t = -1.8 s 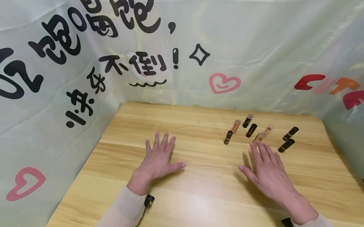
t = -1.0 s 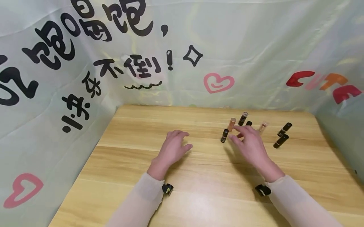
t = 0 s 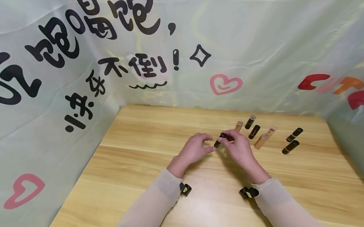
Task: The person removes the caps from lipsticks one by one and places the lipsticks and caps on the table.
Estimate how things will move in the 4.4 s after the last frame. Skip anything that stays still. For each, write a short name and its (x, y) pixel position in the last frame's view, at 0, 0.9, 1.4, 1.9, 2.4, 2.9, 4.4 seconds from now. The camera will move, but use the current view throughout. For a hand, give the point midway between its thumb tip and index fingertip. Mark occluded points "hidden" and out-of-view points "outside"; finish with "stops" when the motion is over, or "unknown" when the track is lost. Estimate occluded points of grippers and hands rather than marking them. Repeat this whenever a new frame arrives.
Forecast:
pink lipstick with black base: (217, 144) (212, 142) (213, 141) (212, 146) (212, 145) (211, 144) (184, 134)
short black lipstick cap: (222, 137) (215, 137) (216, 135) (216, 134) (216, 134) (216, 134) (199, 135)
left hand: (217, 144) (219, 144) (221, 144) (221, 147) (220, 149) (219, 148) (189, 136)
right hand: (223, 137) (214, 139) (215, 136) (216, 135) (217, 136) (216, 136) (200, 137)

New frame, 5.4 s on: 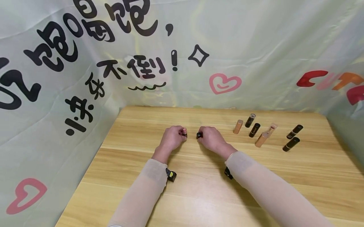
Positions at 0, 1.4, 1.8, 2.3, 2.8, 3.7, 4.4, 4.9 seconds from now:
red lipstick in gold and black tube: (287, 148) (287, 148) (287, 148) (287, 148) (289, 147) (281, 150) (247, 147) (229, 147)
black lipstick cap: (294, 141) (294, 141) (294, 141) (294, 141) (296, 141) (290, 141) (255, 140) (234, 140)
left hand: (190, 136) (203, 144) (207, 142) (232, 142) (266, 148) (279, 151) (250, 149) (232, 150)
right hand: (201, 138) (250, 133) (304, 133) (301, 138) (297, 140) (290, 139) (252, 139) (231, 139)

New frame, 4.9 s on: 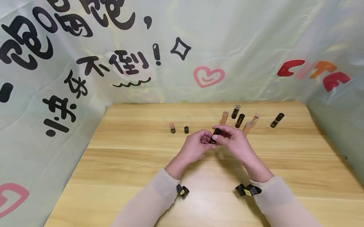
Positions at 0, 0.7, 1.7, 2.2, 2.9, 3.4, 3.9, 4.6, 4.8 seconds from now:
red lipstick in gold and black tube: (214, 140) (204, 141) (204, 141) (203, 140) (202, 141) (185, 133) (168, 133) stops
black lipstick cap: (217, 133) (206, 135) (207, 133) (205, 132) (205, 131) (200, 127) (189, 131) (184, 134) (185, 134)
left hand: (218, 143) (211, 144) (212, 145) (210, 145) (209, 145) (191, 136) (174, 136) (176, 138) (176, 138)
right hand: (216, 132) (205, 138) (206, 138) (205, 137) (205, 134) (202, 126) (191, 133) (186, 137) (186, 137)

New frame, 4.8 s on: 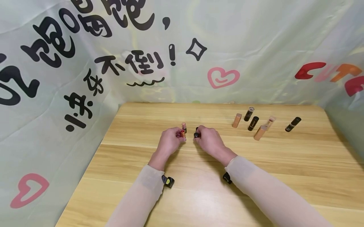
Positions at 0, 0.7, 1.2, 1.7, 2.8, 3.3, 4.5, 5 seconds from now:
lipstick in copper and black tube: (251, 127) (251, 127) (251, 127) (251, 127) (251, 127) (251, 128) (251, 124) (242, 128)
left hand: (188, 138) (188, 138) (184, 140) (202, 144) (254, 129) (254, 129) (252, 127) (246, 126)
right hand: (198, 138) (199, 138) (202, 139) (232, 132) (260, 117) (258, 119) (258, 117) (249, 121)

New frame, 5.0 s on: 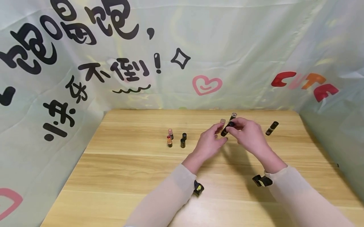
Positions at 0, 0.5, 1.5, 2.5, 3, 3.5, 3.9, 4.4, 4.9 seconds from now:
lipstick in copper and black tube: (225, 132) (215, 142) (203, 147) (203, 148) (203, 148) (202, 149) (201, 148) (197, 147) (176, 147)
black lipstick cap: (230, 126) (218, 134) (206, 140) (207, 140) (207, 138) (206, 138) (207, 137) (209, 136) (198, 141)
left hand: (229, 130) (219, 142) (211, 151) (211, 152) (210, 153) (209, 152) (207, 152) (202, 151) (181, 148)
right hand: (232, 126) (219, 134) (206, 144) (206, 143) (206, 141) (205, 142) (206, 140) (209, 137) (198, 143)

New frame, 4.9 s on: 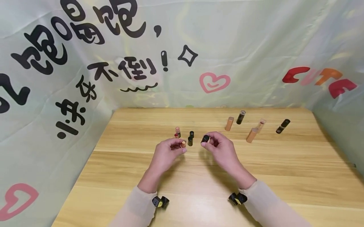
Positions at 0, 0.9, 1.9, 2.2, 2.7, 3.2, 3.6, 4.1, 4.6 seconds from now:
lipstick in copper and black tube: (183, 145) (174, 148) stops
black lipstick cap: (205, 139) (190, 149) stops
left hand: (189, 147) (179, 153) (180, 153) (179, 153) (179, 154) (178, 155) (176, 164) (213, 146) (240, 135)
right hand: (206, 141) (192, 153) (192, 154) (192, 153) (193, 153) (196, 153) (209, 150) (239, 138) (276, 128)

